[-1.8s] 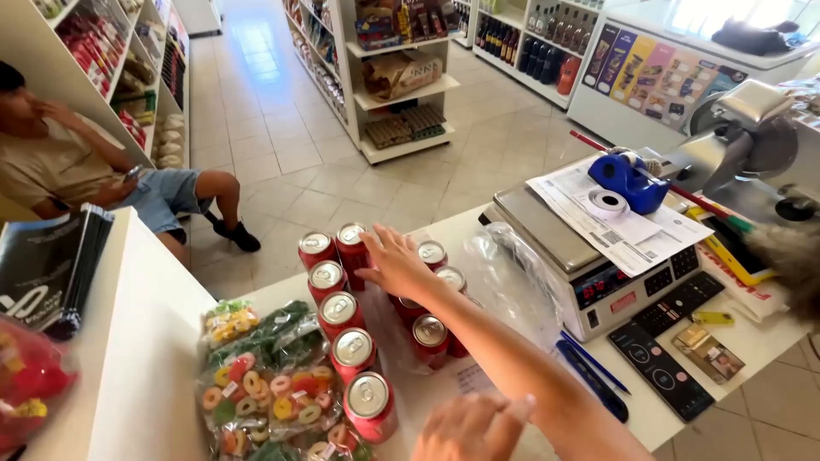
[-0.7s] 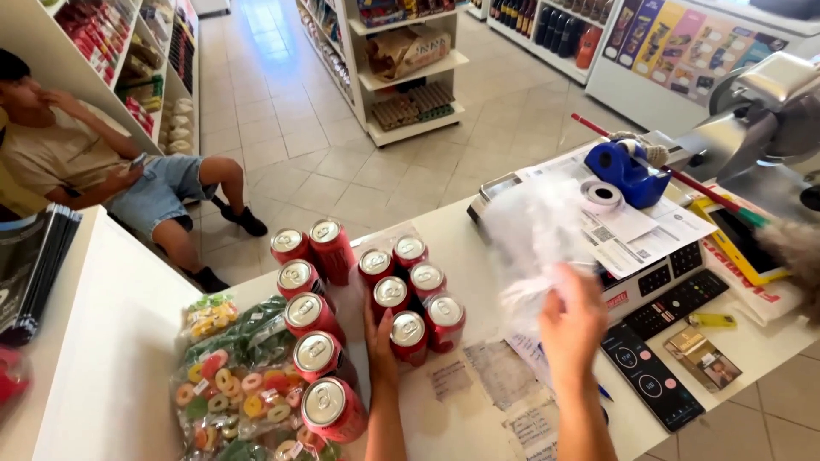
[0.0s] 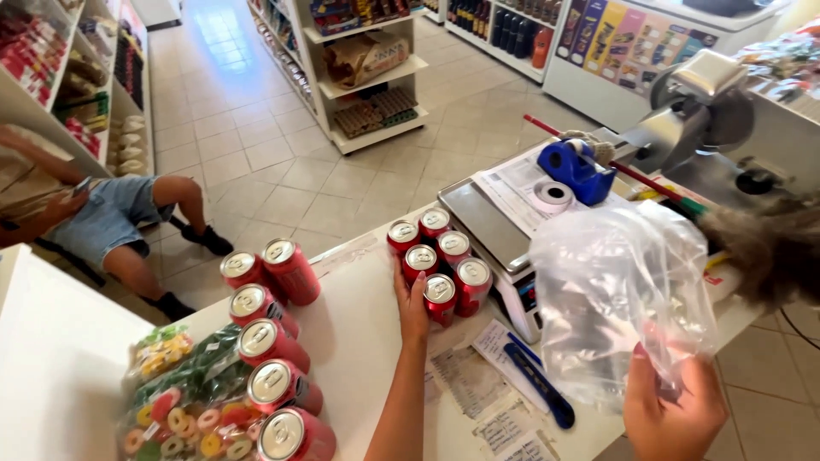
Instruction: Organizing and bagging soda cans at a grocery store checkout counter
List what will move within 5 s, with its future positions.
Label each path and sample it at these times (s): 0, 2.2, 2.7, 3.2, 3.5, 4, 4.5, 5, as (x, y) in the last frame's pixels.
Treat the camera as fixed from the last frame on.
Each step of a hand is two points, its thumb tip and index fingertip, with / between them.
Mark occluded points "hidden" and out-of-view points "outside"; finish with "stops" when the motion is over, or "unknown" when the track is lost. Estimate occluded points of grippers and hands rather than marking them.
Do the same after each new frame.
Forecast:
clear plastic wrap: (621, 301) hidden hidden (514, 412) outside outside (504, 390) (516, 292)

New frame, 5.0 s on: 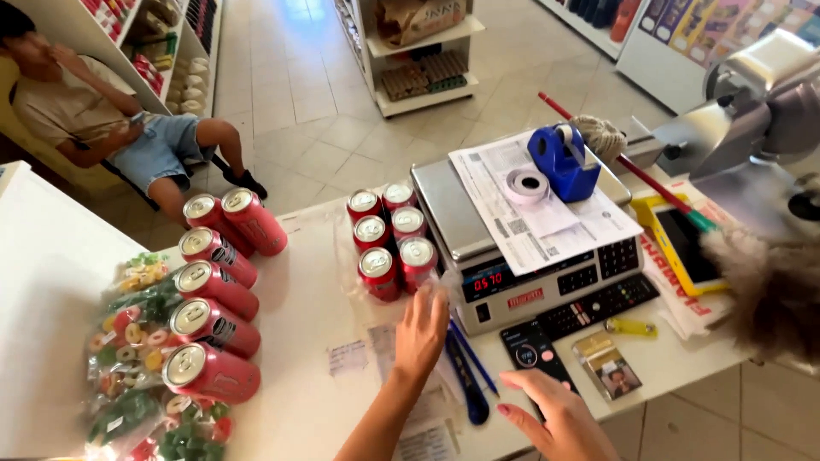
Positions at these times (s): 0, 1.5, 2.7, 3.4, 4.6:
clear plastic wrap: (438, 282) (426, 302) hidden hidden hidden
red Coca-Cola can: (378, 273) (377, 270) (374, 252) (351, 245) (388, 234)
left hand: (437, 304)/(441, 291) (390, 295)/(362, 257) (364, 280)/(350, 210) (337, 284)/(294, 218) (381, 249)/(337, 208)
right hand: (505, 404)/(497, 377) (490, 377)/(490, 344) (396, 283)/(388, 251) (353, 282)/(348, 258) (406, 258)/(401, 214)

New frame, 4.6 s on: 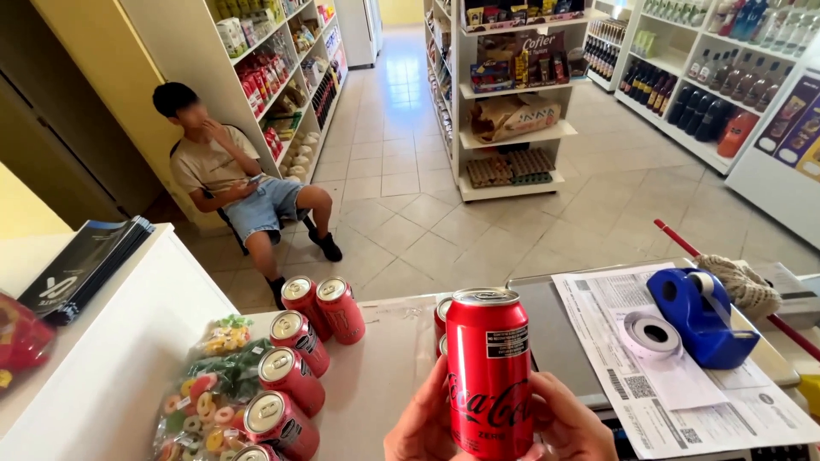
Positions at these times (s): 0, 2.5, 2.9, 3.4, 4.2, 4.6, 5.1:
red Coca-Cola can: (488, 374) (443, 384) (458, 388) (463, 390) (458, 402) (466, 394) (466, 378)
right hand: (529, 443)/(516, 365) (460, 442)/(471, 416) (487, 444)/(495, 401) (480, 448)/(488, 405) (562, 450)/(564, 439) outside/(507, 375) (497, 458)/(511, 358)

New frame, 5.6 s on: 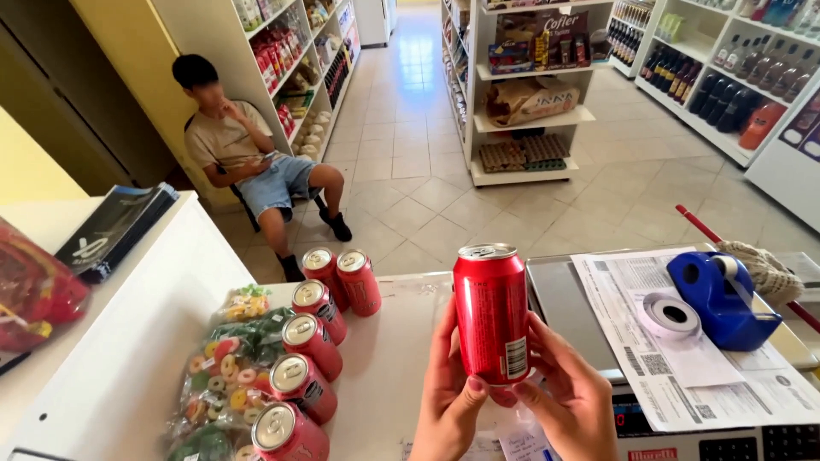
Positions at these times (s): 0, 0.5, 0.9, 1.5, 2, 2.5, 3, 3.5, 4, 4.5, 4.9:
red Coca-Cola can: (492, 315) (491, 325) (426, 337) (357, 322) (358, 319) (366, 317) stops
red Coca-Cola can: hidden hidden (473, 334) (473, 334) (473, 334) (482, 331) (470, 315) (491, 352) (532, 284) (525, 291) (519, 289)
left hand: (477, 381)/(460, 298) (515, 385)/(470, 309) (464, 362)/(423, 315) (386, 326)/(334, 326) (387, 339)/(334, 330) (471, 354)/(481, 310) (489, 346)/(456, 295) (454, 381)/(450, 294) (516, 356)/(499, 298) (505, 367)/(498, 318) (497, 361)/(472, 294)
right hand: (514, 387)/(530, 317) (510, 388)/(524, 325) (475, 393)/(468, 345) (494, 408)/(485, 362) (538, 382)/(532, 339) (540, 385)/(536, 341) (520, 373)/(518, 324) (556, 391)/(481, 352) (528, 355)/(533, 290) (535, 365)/(541, 294) (534, 354)/(532, 289)

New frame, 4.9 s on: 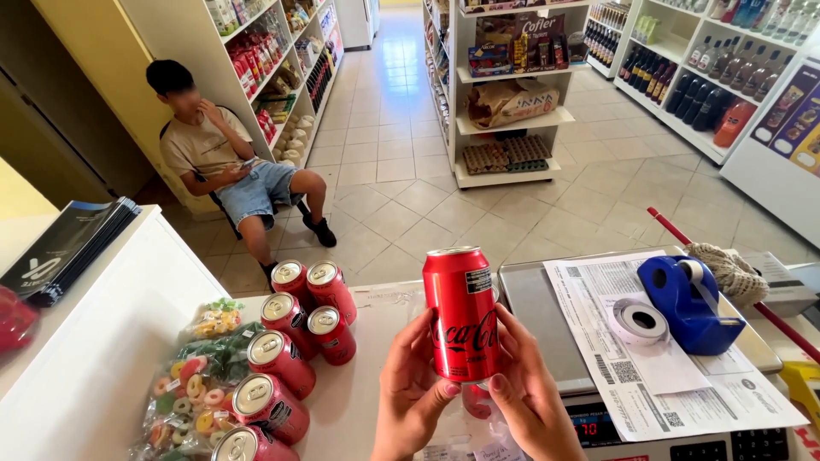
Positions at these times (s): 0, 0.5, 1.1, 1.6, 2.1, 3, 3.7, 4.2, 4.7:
red Coca-Cola can: (463, 315) (462, 315) (465, 312) (465, 312) (470, 310) (441, 328) (459, 329) stops
left hand: (453, 383)/(431, 311) (453, 381)/(426, 301) (457, 380)/(430, 307) (459, 380)/(431, 309) (459, 378)/(435, 315) (445, 370)/(452, 329) (437, 354)/(453, 305) (437, 353)/(456, 305) (429, 353)/(469, 314)
right hand: (492, 374)/(494, 304) (493, 377)/(496, 306) (496, 374)/(499, 305) (497, 373)/(499, 303) (498, 373)/(501, 304) (437, 376)/(475, 358) (476, 362)/(501, 339) stops

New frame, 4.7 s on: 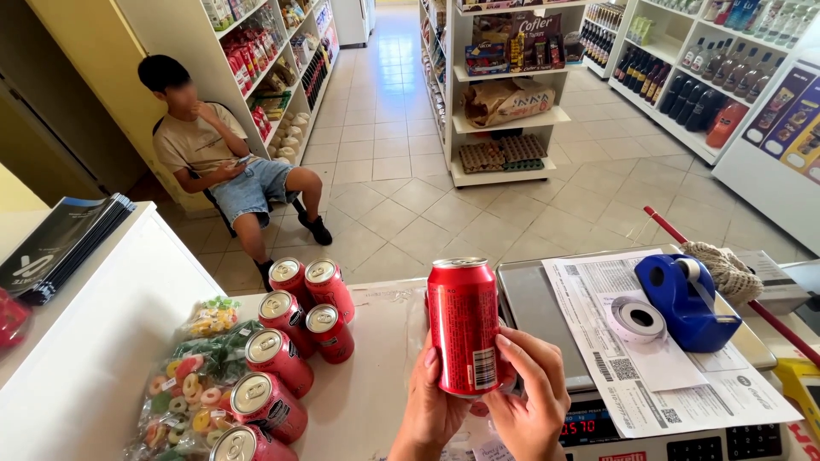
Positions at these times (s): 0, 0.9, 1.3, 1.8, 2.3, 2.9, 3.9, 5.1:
red Coca-Cola can: (464, 327) (464, 326) (464, 326) (426, 354) (337, 371) (321, 369) stops
red Coca-Cola can: hidden hidden hidden hidden (430, 321) (430, 321) (439, 307) (485, 334)
left hand: (433, 350)/(472, 311) (433, 350)/(472, 310) (432, 350)/(470, 311) (449, 388)/(431, 337) (366, 377)/(318, 365) (349, 377)/(310, 389) (454, 330)/(427, 315) (437, 321)/(496, 311)
right hand: (477, 361)/(502, 341) (481, 358)/(501, 340) (479, 359)/(502, 340) (457, 402)/(472, 352) (462, 408)/(461, 370) (467, 393)/(462, 361) (515, 362)/(518, 339) (477, 408)/(461, 355)

